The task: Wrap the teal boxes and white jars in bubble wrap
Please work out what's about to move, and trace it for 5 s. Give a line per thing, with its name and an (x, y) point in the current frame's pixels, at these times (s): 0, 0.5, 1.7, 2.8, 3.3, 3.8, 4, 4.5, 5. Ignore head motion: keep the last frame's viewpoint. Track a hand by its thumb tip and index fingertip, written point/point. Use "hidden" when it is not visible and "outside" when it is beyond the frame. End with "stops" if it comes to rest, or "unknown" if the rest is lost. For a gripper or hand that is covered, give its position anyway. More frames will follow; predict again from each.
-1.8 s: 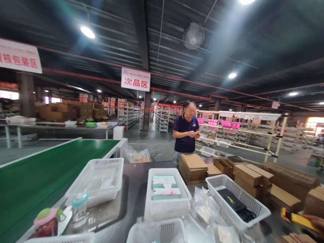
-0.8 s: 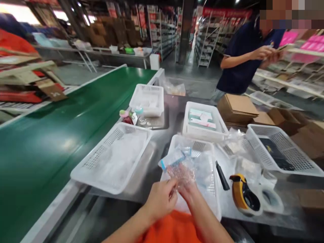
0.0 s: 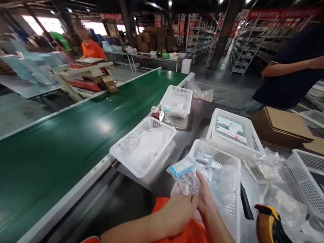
small blue box in bubble wrap: (183, 173) (184, 196) (186, 184) (192, 194) (194, 181) (198, 195) (199, 195) (219, 197) (201, 201)
left hand: (188, 211)/(194, 205) (180, 176)/(183, 170) unknown

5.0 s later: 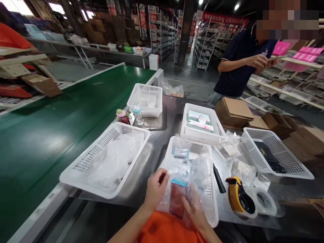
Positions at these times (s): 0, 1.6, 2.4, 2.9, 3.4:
small blue box in bubble wrap: (179, 196) (186, 195) (184, 178) (187, 172) (184, 176)
left hand: (168, 173)/(168, 177) (175, 194)/(185, 191) (172, 184)/(177, 184) (174, 184)/(179, 185) (173, 186)/(176, 190)

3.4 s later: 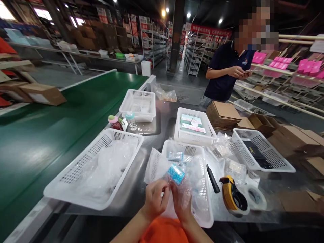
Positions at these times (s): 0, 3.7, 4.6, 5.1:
small blue box in bubble wrap: (177, 177) (169, 169) stops
left hand: (167, 187)/(169, 192) (168, 185)/(174, 180) (162, 175)/(163, 179) (163, 177)/(165, 179)

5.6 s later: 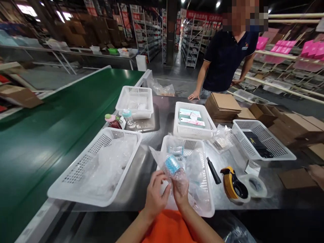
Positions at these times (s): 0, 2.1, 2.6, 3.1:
small blue box in bubble wrap: (173, 169) (172, 176) (175, 176) (175, 172)
left hand: (168, 181)/(167, 179) (167, 179)/(163, 168) (165, 174)/(169, 173) (163, 168)/(167, 168)
right hand: (171, 175)/(174, 171) (165, 179)/(165, 178) (163, 181)/(159, 183) (166, 185)/(160, 182)

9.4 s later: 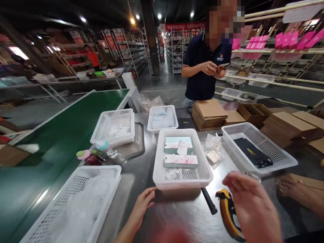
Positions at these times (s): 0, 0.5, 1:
left hand: (155, 191)/(156, 189) (131, 226)/(135, 221) (147, 198)/(147, 195)

